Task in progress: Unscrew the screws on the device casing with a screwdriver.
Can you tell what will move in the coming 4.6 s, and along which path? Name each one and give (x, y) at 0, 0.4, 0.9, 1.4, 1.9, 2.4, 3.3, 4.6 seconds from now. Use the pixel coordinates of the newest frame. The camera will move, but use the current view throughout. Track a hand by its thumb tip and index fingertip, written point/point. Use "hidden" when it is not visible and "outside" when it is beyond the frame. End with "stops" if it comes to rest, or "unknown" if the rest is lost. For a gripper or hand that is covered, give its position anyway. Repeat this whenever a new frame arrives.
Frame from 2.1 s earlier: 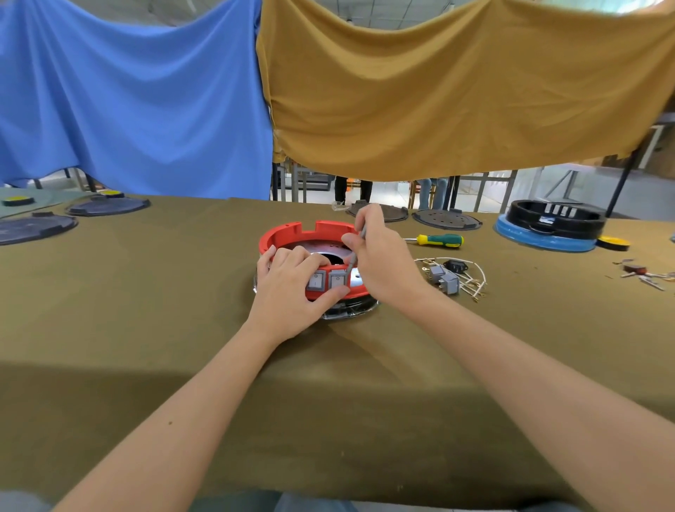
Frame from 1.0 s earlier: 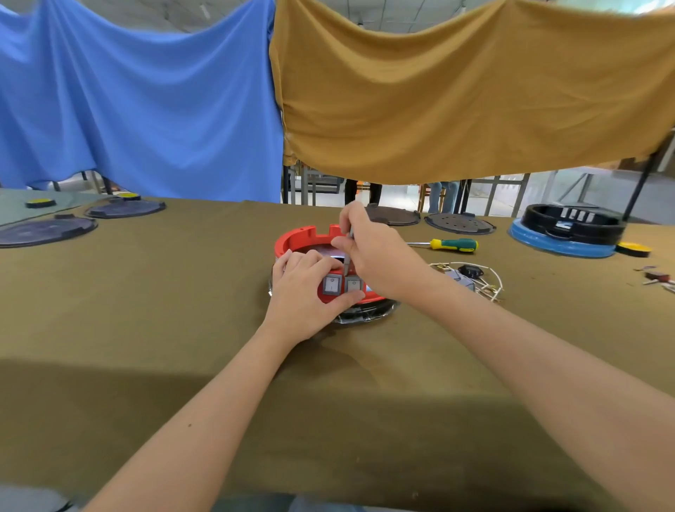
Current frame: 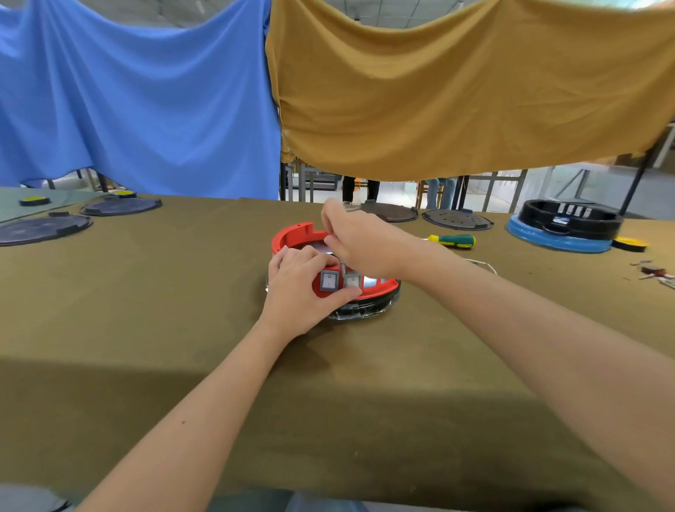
slim gray metal pry tool: (342, 265) (341, 260) (371, 242) (369, 251) (362, 256) (362, 258) (363, 258) (345, 270)
left hand: (357, 282)/(338, 261) (358, 284)/(337, 263) (353, 277)/(340, 257) (355, 281)/(340, 273) (351, 284)/(339, 275) (351, 286)/(339, 275) (357, 287)/(338, 261) (362, 290)/(336, 266)
right hand: (328, 238)/(332, 234) (326, 232)/(325, 227) (362, 223)/(371, 223) (359, 230)/(368, 229) (347, 226)/(358, 227) (348, 226)/(360, 227) (352, 220)/(362, 221) (329, 237)/(335, 233)

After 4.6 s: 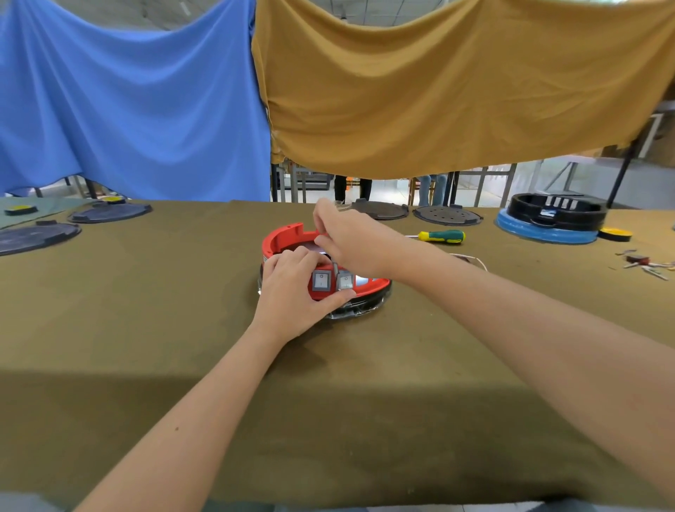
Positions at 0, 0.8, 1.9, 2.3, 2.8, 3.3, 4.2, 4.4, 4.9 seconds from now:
round red and metal device casing: (325, 270) (326, 267) (304, 284) (303, 284) (299, 284) (294, 285) stops
slim gray metal pry tool: (334, 269) (389, 255) (368, 302) (361, 298) hidden hidden hidden hidden hidden
left hand: (352, 288)/(326, 265) (330, 270)/(337, 264) (361, 275)/(348, 280) (361, 275)/(350, 281) (358, 276)/(348, 279) (353, 276)/(342, 278) (357, 274)/(346, 279) stops
right hand: (318, 237)/(323, 233) (383, 241)/(392, 250) (377, 300)/(369, 311) (352, 310)/(361, 301) (346, 300)/(342, 298) (355, 294)/(358, 294) (356, 287)/(363, 292) (354, 288)/(360, 285) (356, 283)/(368, 288)

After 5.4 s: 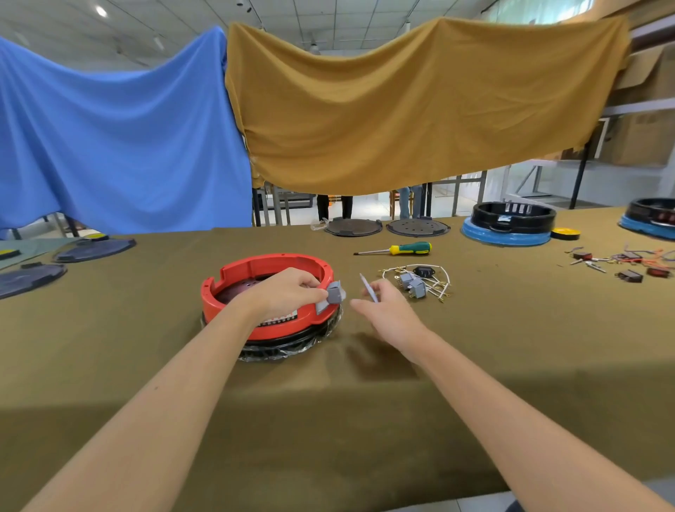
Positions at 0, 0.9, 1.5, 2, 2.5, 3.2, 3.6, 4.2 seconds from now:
round red and metal device casing: (271, 305) (272, 305) (299, 294) (314, 288) stops
slim gray metal pry tool: (369, 288) (447, 269) (419, 270) (417, 277) (378, 264) (338, 255) stops
left hand: (327, 291)/(323, 303) (323, 295)/(319, 300) (324, 289)/(326, 281) (313, 289)/(327, 280) (334, 302)/(320, 292) stops
right hand: (352, 300)/(359, 295) (430, 266)/(430, 271) (418, 275)/(421, 271) (417, 261)/(406, 277) (376, 249)/(366, 264) (323, 248)/(333, 261) stops

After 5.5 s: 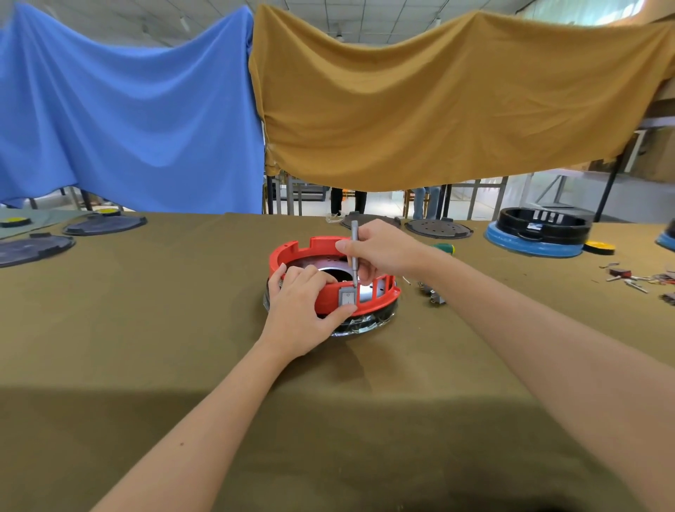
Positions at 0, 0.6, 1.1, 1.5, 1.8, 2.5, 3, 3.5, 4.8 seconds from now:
slim gray metal pry tool: (354, 253) (338, 261) (335, 262) (331, 268) (350, 246) (386, 265) (432, 273) (500, 275) (413, 299)
small gray square switch: (347, 297) (347, 297) (347, 297) (347, 297) (347, 297) (358, 292) (398, 280) (409, 275) (409, 275)
left hand: (354, 300)/(336, 286) (356, 300)/(333, 289) (356, 301)/(336, 285) (357, 301)/(343, 284) (356, 302)/(335, 289) (344, 308)/(343, 284) (338, 299)/(337, 279) (330, 295)/(332, 274) (261, 274)/(258, 253)
right hand: (338, 240)/(351, 263) (320, 249)/(340, 269) (315, 253)/(335, 268) (317, 261)/(340, 274) (335, 230)/(344, 257) (349, 297)/(372, 283) (394, 281)/(417, 278) (485, 262)/(478, 268) (412, 295)/(412, 293)

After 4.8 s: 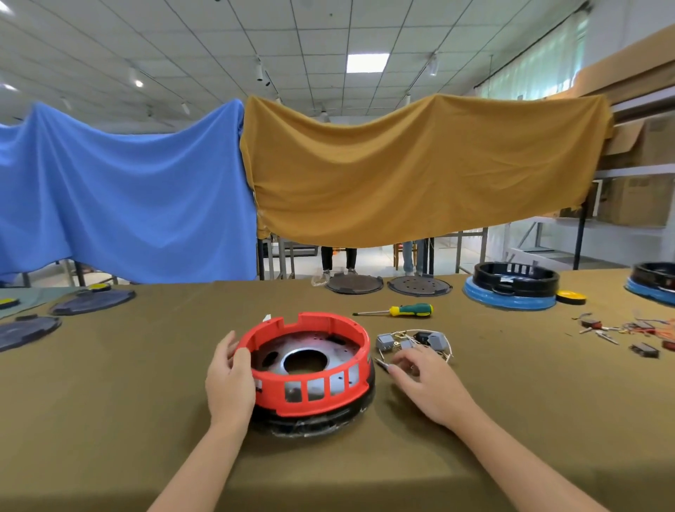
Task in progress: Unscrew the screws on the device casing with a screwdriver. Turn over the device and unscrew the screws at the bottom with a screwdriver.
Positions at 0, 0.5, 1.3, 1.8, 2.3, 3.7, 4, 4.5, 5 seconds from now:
round red and metal device casing: (307, 372) (303, 351) (314, 325) (318, 332) (318, 332) (321, 331) (317, 359) (317, 365) (312, 366)
green and yellow screwdriver: (401, 310) (401, 310) (401, 310) (401, 310) (401, 310) (401, 310) (401, 310) (396, 312) (385, 283)
left hand: (239, 353)/(236, 331) (235, 354)/(232, 320) (213, 334)/(236, 351) (256, 361)/(253, 323) (261, 355)/(267, 336) (280, 288)/(274, 307) (266, 324)/(263, 343) (269, 331)/(280, 324) (263, 327)/(277, 323)
right hand: (387, 365)/(387, 362) (363, 326)/(362, 337) (374, 298)/(376, 302) (393, 332)/(381, 281) (387, 320)/(380, 272) (365, 287)/(369, 301) (350, 308)/(369, 322) (407, 318)/(406, 304) (393, 285)/(395, 284)

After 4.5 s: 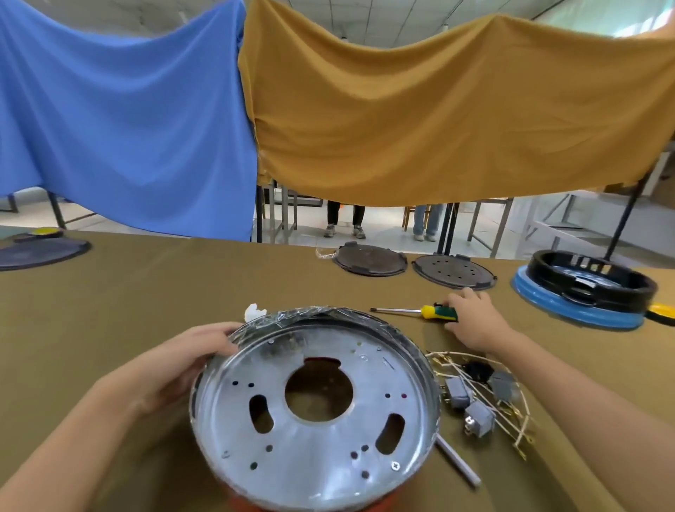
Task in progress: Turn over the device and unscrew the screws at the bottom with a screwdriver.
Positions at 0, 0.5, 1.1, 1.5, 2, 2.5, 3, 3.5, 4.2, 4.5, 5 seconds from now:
round red and metal device casing: (316, 410) (309, 407) (346, 478) (346, 451) (289, 468) (367, 454) (354, 444) (363, 449) (362, 450) (359, 450) (357, 447)
green and yellow screwdriver: (428, 312) (454, 290) hidden hidden (379, 322) (387, 325) (348, 324) (325, 327) (310, 373) (343, 372) (366, 378)
left hand: (244, 353)/(266, 334) (238, 340)/(260, 335) (277, 352)/(297, 354) (280, 372)/(313, 342) (247, 361)/(287, 334) (292, 371)/(334, 340) (281, 350)/(322, 328) (291, 357)/(333, 331) (273, 361)/(319, 366) (284, 365)/(323, 364) (276, 368)/(323, 366)
right hand: (444, 325)/(443, 303) (441, 288)/(441, 284) (500, 182)/(521, 198) (382, 209)/(402, 214) (377, 191)/(390, 201) (385, 204)/(397, 209) (365, 207)/(377, 210) (354, 212)/(367, 215) (298, 223)/(342, 217) (315, 243)/(354, 221) (302, 221)/(351, 224)

